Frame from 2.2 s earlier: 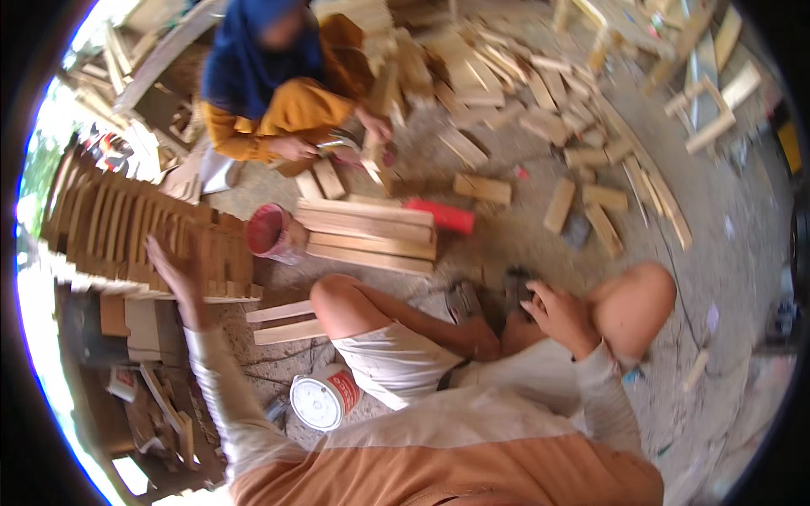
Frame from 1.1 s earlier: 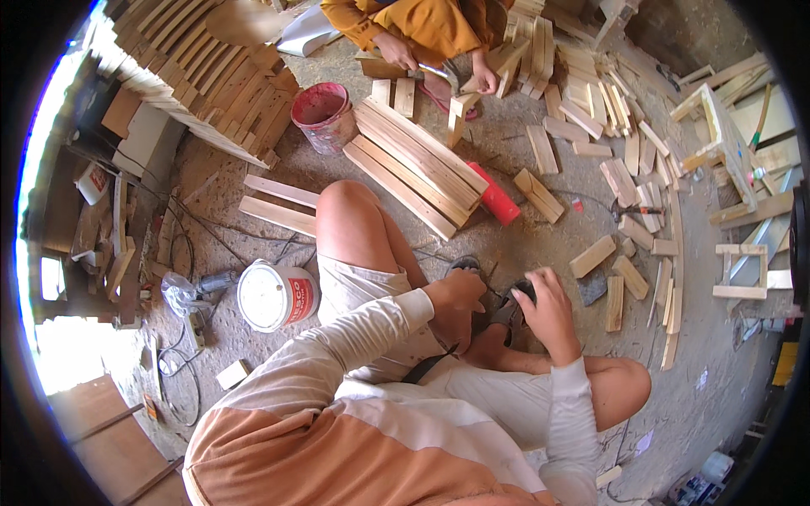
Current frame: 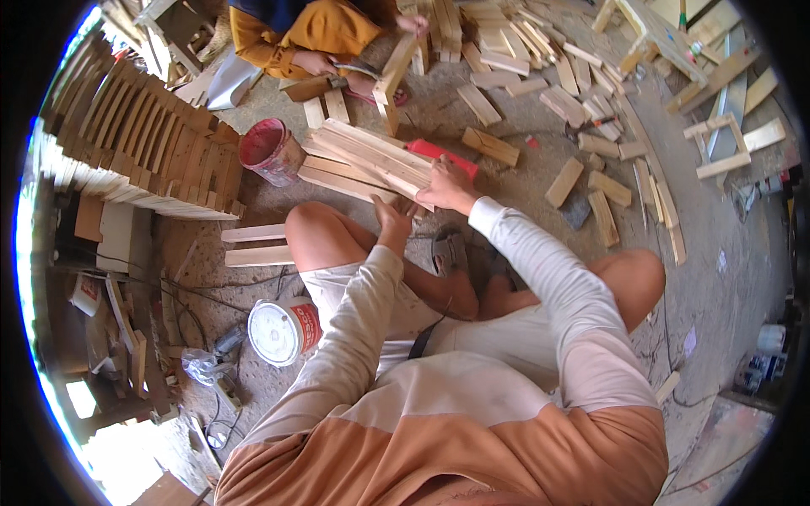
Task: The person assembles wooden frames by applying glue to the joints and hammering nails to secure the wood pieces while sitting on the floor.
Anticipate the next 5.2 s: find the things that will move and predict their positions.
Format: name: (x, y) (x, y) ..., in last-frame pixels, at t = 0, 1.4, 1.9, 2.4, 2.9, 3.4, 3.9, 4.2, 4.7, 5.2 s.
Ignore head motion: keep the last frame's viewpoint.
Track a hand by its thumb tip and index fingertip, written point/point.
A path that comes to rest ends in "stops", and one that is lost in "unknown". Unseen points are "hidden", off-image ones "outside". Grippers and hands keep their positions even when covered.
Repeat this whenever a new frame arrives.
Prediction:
pair of long wooden planks: (376, 159) (523, 210) (523, 211) (517, 208) (517, 208) (518, 206) (515, 202) (518, 202) (509, 199) (509, 201)
left hand: (369, 193)/(398, 194) (498, 224)/(512, 190) (493, 221)/(507, 193) (494, 222)/(507, 193) (475, 240)/(482, 206) (495, 230)/(502, 195) (498, 234)/(509, 198) (494, 237)/(507, 206) stops
right hand: (420, 195)/(436, 164) (643, 233)/(644, 228) (643, 233)/(643, 225) (640, 239)/(640, 235) (626, 235)/(627, 233) (611, 236)/(615, 232) (584, 155)/(584, 144) (538, 120)/(539, 114) (499, 83)/(498, 75) (475, 114)/(488, 96)

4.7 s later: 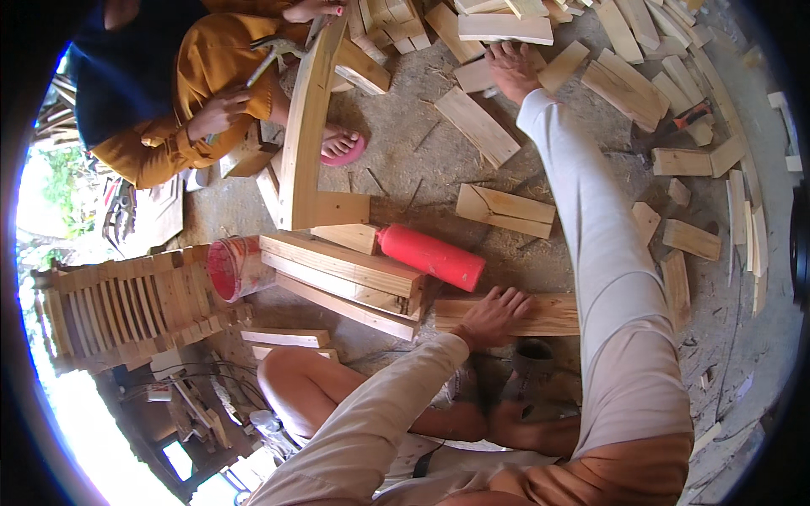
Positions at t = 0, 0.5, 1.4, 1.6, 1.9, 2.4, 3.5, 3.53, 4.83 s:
red glue squeeze bottle: (430, 257) (430, 257) (430, 257) (430, 257) (420, 256) (427, 235) outside outside outside
pair of long wooden planks: (525, 315) (526, 316) (535, 343) stops
pair of short wooden blocks: (478, 125) (462, 117) (471, 271) (401, 346) (345, 389) (369, 374) (453, 461) stops
left hand: (514, 337)/(528, 297) (515, 336)/(528, 296) (471, 313)/(454, 273) (377, 353)/(384, 307) (365, 395)/(337, 366) (386, 377)/(361, 345) (473, 467)/(443, 445) (476, 468)/(447, 446) (483, 466)/(458, 442)
right hand: (496, 64)/(490, 50) (468, 137)/(481, 103) (486, 298)/(478, 256) (439, 354)/(422, 315) (428, 289)/(439, 246) (444, 265)/(465, 241) unknown

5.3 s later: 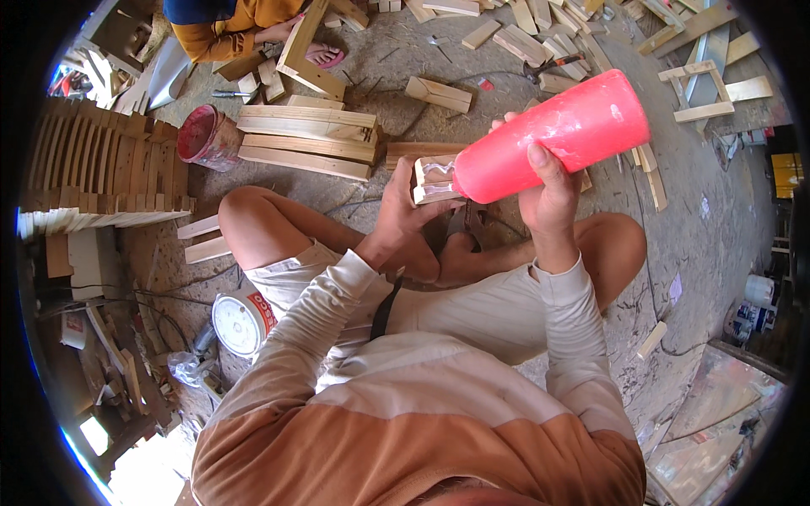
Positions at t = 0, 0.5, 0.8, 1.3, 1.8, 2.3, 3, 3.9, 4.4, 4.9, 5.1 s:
red glue squeeze bottle: (552, 137) (525, 134) (463, 144) (381, 93) (375, 89) stops
pair of short wooden blocks: (435, 180) (376, 150) (355, 156) (361, 161) (374, 153) (444, 97) (464, 113) stops
small red plastic bucket: (209, 137) (209, 137) (209, 137) (209, 137) (209, 137) (209, 137) (209, 137) (209, 137) (225, 189) stops
left hand: (457, 204)/(430, 167) (399, 151)/(377, 131) (352, 133)/(342, 128) (358, 137)/(350, 132) (365, 148)/(383, 142) (417, 166)/(422, 167) (194, 152)/(184, 151) (224, 162)/(232, 170) (240, 175)/(242, 181) (241, 182)/(241, 184) (244, 181)/(244, 182)
right hand: (536, 148)/(536, 110) (515, 125)/(516, 118) (451, 146)/(458, 141) (399, 102)/(407, 78) (418, 184)/(385, 132) (472, 114)/(462, 79) (482, 113)/(492, 76) (536, 121)/(542, 95) (617, 146)/(614, 118) (634, 188)/(637, 154) (628, 191)/(632, 158)

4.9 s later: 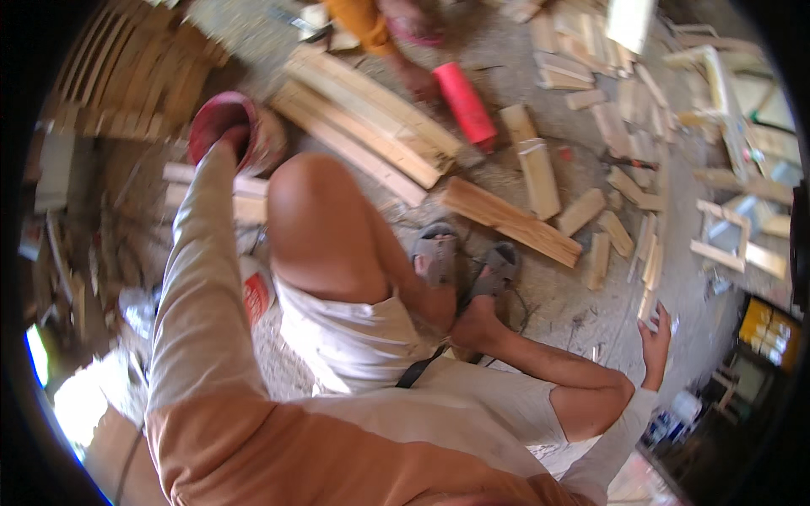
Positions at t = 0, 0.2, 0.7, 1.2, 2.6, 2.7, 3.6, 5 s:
handful of metal nails: hidden hidden hidden hidden (488, 236) (486, 236) (461, 223) (497, 224)
left hand: (264, 124)/(262, 125) (268, 123)/(266, 122) (260, 124)/(254, 118) (230, 107)/(229, 98) (487, 251)/(479, 240) (480, 254)/(476, 244) (467, 229)/(462, 224) (507, 226)/(499, 226)
right hand: (638, 331)/(656, 307) (633, 332)/(652, 308) (626, 331)/(643, 310) (625, 329)/(642, 309) (617, 310)/(630, 290) (614, 312)/(626, 292) (578, 301)/(590, 278) (523, 259)/(528, 250)

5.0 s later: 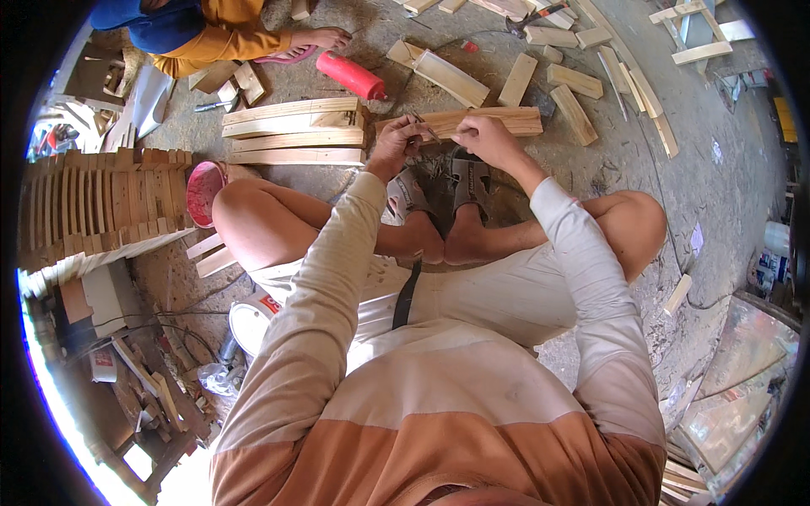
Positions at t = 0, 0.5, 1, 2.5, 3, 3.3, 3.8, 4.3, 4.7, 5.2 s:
handful of metal nails: (415, 130) (415, 146) (380, 145) (388, 132) (371, 140) (374, 143) (377, 145) (385, 150) (417, 153) (440, 164)
left hand: (425, 126)/(419, 130) (417, 142)/(418, 146) (381, 131)/(386, 136) (393, 123)/(396, 123) (362, 124)/(375, 123) (358, 123)/(372, 121) (361, 119)/(374, 116) (381, 127)/(392, 136) (408, 144)/(422, 146) (444, 148)/(453, 150)
right hand: (455, 139)/(461, 132) (426, 147)/(418, 128) (423, 106)/(426, 106) (396, 104)/(397, 108) (421, 113)/(422, 116) (423, 126)/(425, 128) (422, 153)/(429, 150) (428, 165)/(431, 164) (426, 154)/(431, 159) (449, 161)/(459, 162)

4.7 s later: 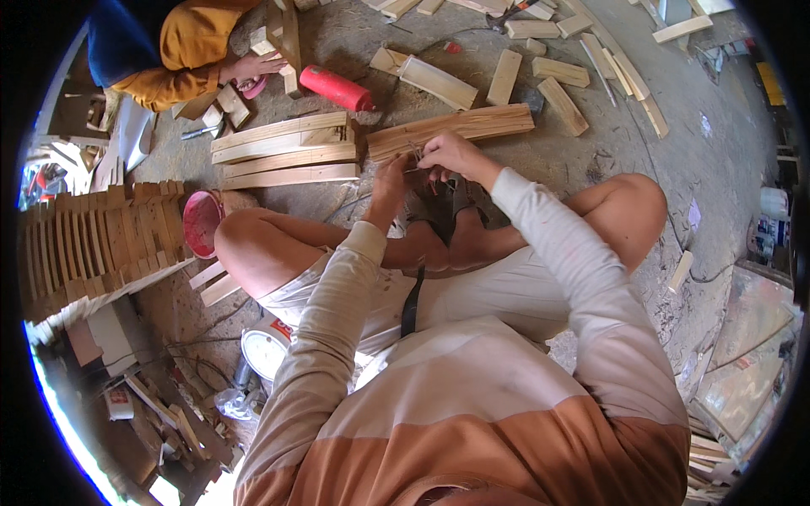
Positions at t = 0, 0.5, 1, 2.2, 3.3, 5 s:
handful of metal nails: (411, 162) (436, 172) (434, 181) (423, 162) (424, 170) (428, 172)
left hand: (401, 154)/(415, 155) (439, 157)/(448, 157) (440, 164)/(444, 167) (428, 153)/(430, 156) (422, 152)/(428, 153) (429, 151)/(431, 154)
right hand: (421, 163)/(426, 167) (445, 169)/(455, 168) (518, 107)/(521, 105) (439, 152)/(434, 154) (538, 92)/(537, 95) (525, 94)/(528, 98)

